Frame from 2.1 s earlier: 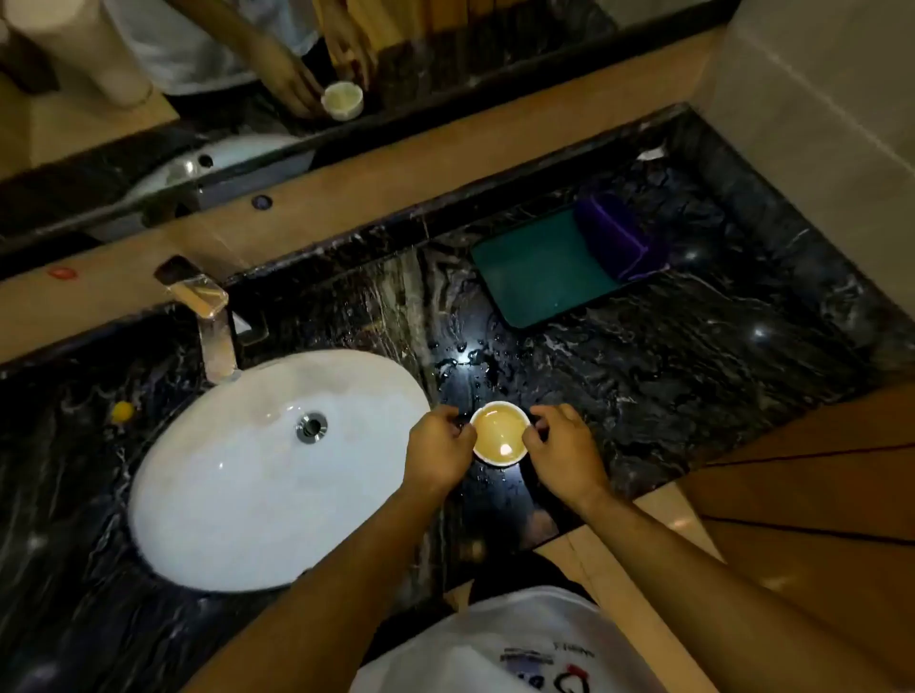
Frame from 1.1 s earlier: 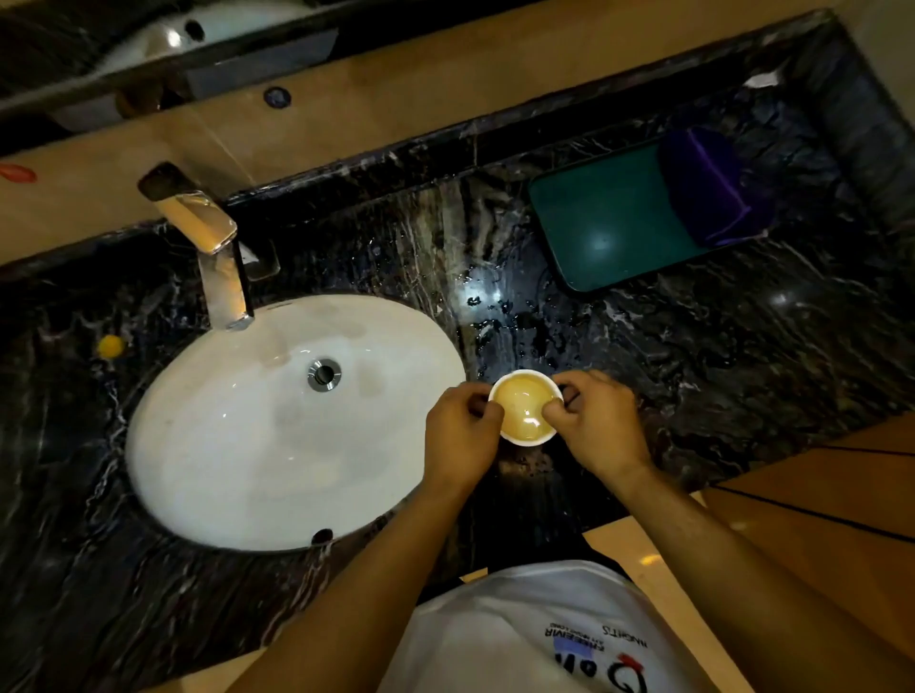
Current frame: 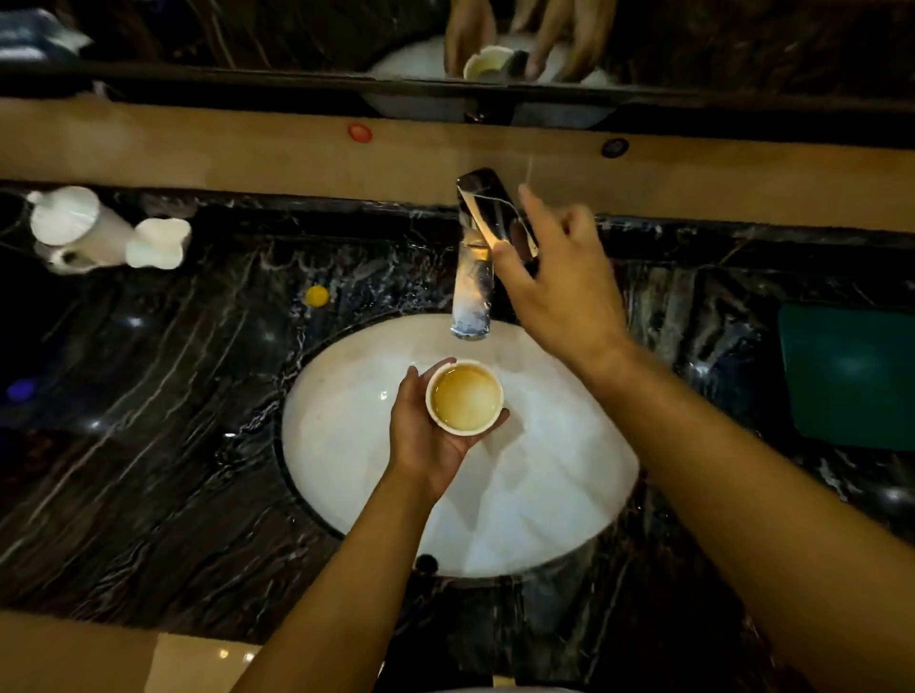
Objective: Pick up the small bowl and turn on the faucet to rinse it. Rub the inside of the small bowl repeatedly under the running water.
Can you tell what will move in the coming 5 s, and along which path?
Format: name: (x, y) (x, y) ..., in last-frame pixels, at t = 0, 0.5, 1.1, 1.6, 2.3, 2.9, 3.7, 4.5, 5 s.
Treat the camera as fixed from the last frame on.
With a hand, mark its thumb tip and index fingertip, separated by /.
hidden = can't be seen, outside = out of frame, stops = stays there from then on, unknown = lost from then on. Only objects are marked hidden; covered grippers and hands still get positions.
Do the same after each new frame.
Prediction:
small white bowl: (465, 397) (451, 369) (455, 356) (457, 358) (456, 362) (461, 375) (451, 379) (448, 378) (447, 363)
chrome faucet lever: (496, 214) (478, 206) (478, 203) (502, 217) stops
left hand: (426, 368)/(464, 366) (438, 346)/(451, 336) (443, 332)/(461, 325) (453, 365)/(456, 330) (456, 381)/(455, 331) (462, 384)/(461, 343) (449, 369)/(442, 344) (447, 382)/(451, 344) (436, 360)/(436, 346)
right hand: (495, 241)/(520, 189) (465, 217)/(482, 156) (464, 211)/(477, 158) (501, 315)/(494, 307) (477, 352)/(468, 341) (477, 365)/(470, 350) (477, 377)/(465, 353) (469, 364)/(467, 346) (476, 370)/(466, 363)

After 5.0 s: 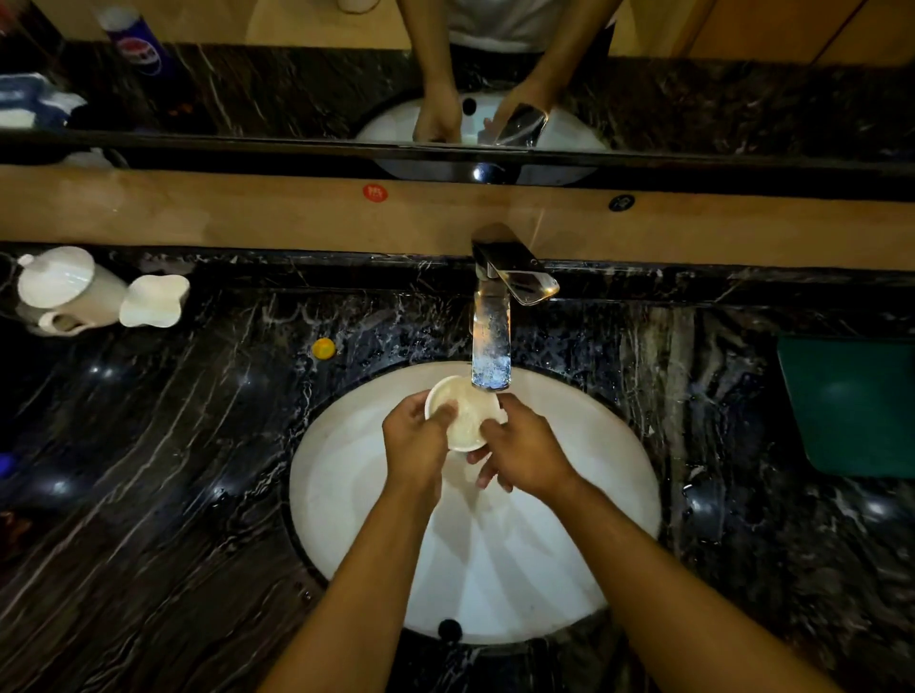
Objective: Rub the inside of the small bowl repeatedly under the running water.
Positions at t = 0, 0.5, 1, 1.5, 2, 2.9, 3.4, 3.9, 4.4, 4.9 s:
small white bowl: (463, 413) (466, 420) (471, 425) (472, 429) (467, 401) (468, 421) (475, 425) (471, 415) (476, 435) (476, 434)
left hand: (452, 410)/(451, 396) (461, 407)/(462, 389) (456, 416)/(468, 398) (459, 414)/(471, 402) (455, 409)/(456, 398) (448, 399)/(471, 387) (462, 415)/(475, 401) (462, 418)/(460, 392) (454, 420)/(473, 398) (452, 421)/(473, 402)
right hand: (494, 419)/(482, 412) (494, 411)/(482, 390) (497, 405)/(501, 422) (496, 416)/(483, 416) (490, 412)/(479, 398) (490, 410)/(509, 431) (498, 408)/(492, 409) (501, 415)/(489, 394) (491, 405)/(499, 416) (493, 410)/(481, 398)

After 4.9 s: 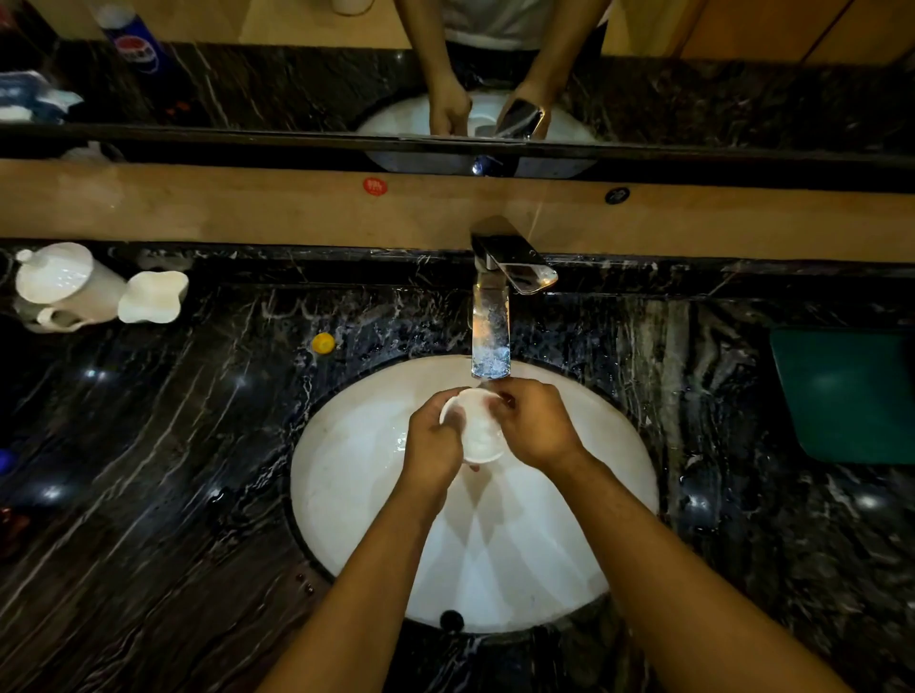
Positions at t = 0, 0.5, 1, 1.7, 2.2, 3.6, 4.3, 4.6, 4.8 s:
small white bowl: (476, 426) (478, 417) (489, 406) (491, 401) (489, 406) (487, 417) (484, 416) (493, 413) (479, 417)
left hand: (452, 413)/(472, 394) (460, 418)/(464, 388) (466, 420)/(481, 407) (480, 424)/(481, 396) (480, 436)/(478, 406) (485, 404)/(500, 402) (481, 425)/(488, 412) (485, 428)/(493, 422) (460, 396)/(486, 410)
right hand: (492, 401)/(480, 391) (512, 395)/(510, 420) (511, 416)/(514, 394) (504, 417)/(511, 394) (505, 427)/(513, 394) (490, 385)/(489, 368) (483, 374)/(470, 393) (492, 391)/(492, 396) (499, 389)/(478, 388)

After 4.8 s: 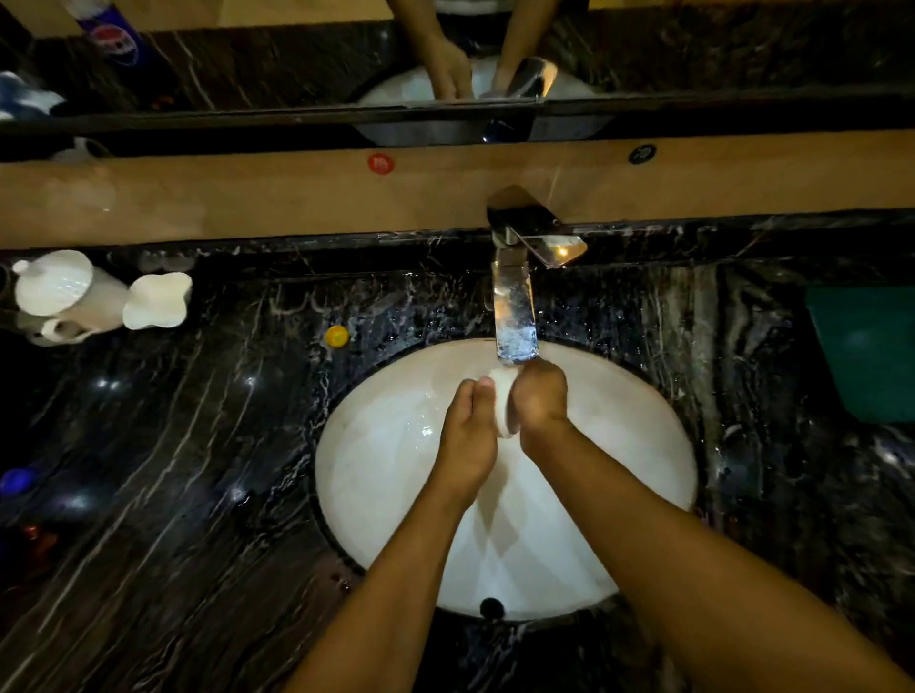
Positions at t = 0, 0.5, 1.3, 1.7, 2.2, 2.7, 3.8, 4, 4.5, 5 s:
small white bowl: (505, 402) (498, 391) (496, 402) (490, 397) (489, 391) (502, 398) (501, 407) (485, 398) (498, 398) (496, 401)
left hand: (485, 381)/(513, 393) (474, 360)/(506, 375) (469, 372)/(490, 370) (475, 371)/(495, 373) (474, 369)/(494, 373) (479, 364)/(502, 367) (499, 371)/(509, 375) (477, 360)/(503, 374) (498, 376)/(506, 376) (488, 372)/(496, 367)
right hand: (523, 370)/(501, 371) (512, 364)/(493, 369) (514, 371)/(495, 369) (493, 375)/(482, 367) (493, 366)/(480, 366) (502, 367)/(489, 369) (504, 378)/(490, 385) (483, 392)/(470, 380) (519, 357)/(495, 368) (509, 367)/(508, 373)

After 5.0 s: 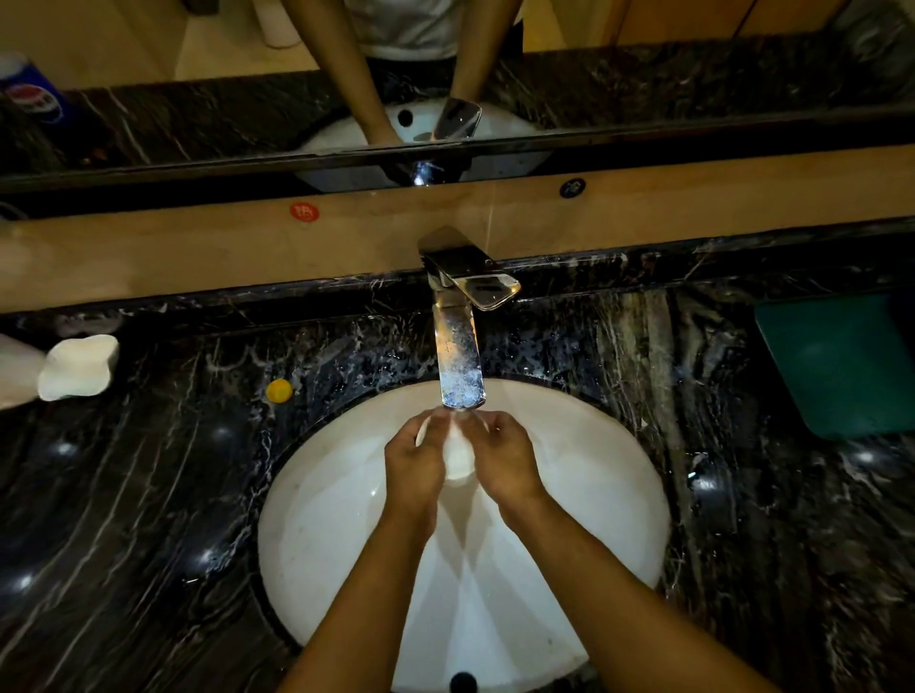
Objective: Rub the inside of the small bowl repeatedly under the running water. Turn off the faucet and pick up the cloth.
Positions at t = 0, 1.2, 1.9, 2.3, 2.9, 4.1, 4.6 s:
small white bowl: (453, 447) (477, 446) (453, 458) (459, 448) (453, 447) (488, 477) (513, 504)
left hand: (443, 417)/(452, 411) (447, 429)/(463, 413) (433, 400)/(459, 427) (445, 422)/(457, 428) (445, 441)/(448, 433) (461, 475)/(472, 471) (506, 497)/(506, 475)
right hand: (464, 410)/(465, 415) (460, 427)/(480, 412) (468, 413)/(451, 415) (511, 284)/(473, 328) (509, 350)/(491, 388) (519, 474)/(506, 467) (555, 489)/(548, 500)

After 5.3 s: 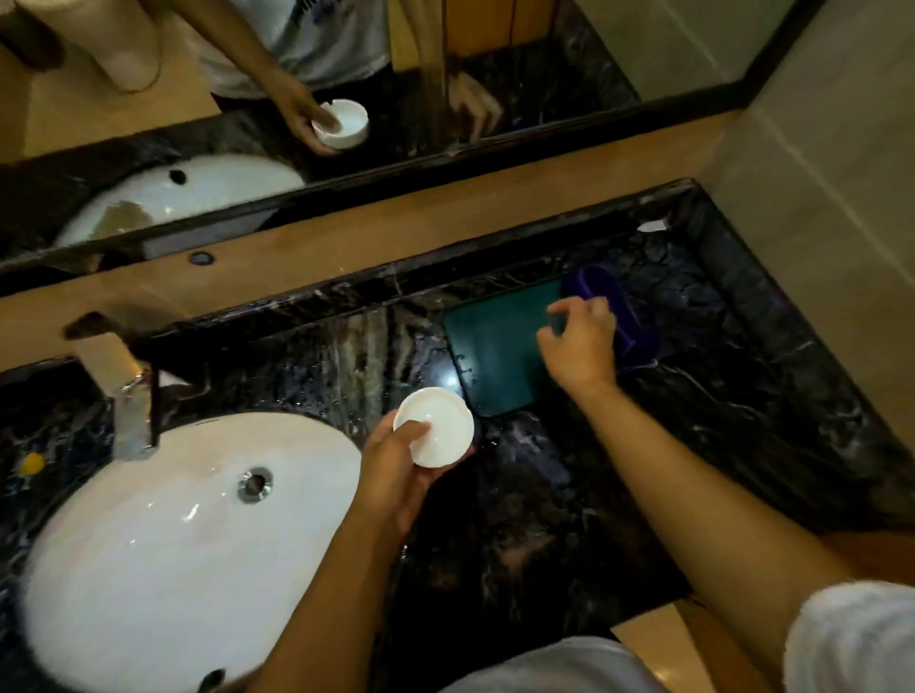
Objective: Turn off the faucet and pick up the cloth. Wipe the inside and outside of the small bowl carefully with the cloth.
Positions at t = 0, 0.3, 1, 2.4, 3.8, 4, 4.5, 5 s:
small white bowl: (433, 427) (456, 418) (344, 506) (216, 588) (193, 628) (209, 624) (207, 561) (181, 577)
purple cloth: (618, 314) (593, 298) (399, 482) (271, 596) (206, 596) (224, 579) (291, 595) (253, 597)
left hand: (433, 432)/(430, 409) (454, 424)/(452, 398) (328, 507)/(358, 459) (199, 524)/(247, 534) (188, 544)/(253, 581) (197, 531)/(244, 584) (188, 506)/(232, 517) (122, 523)/(209, 512)
right hand: (549, 332)/(561, 312) (579, 321)/(613, 285) (358, 482)/(368, 459) (216, 633)/(236, 612) (182, 685)/(128, 619) (196, 658)/(197, 584) (168, 627)/(199, 602) (160, 603)/(157, 604)

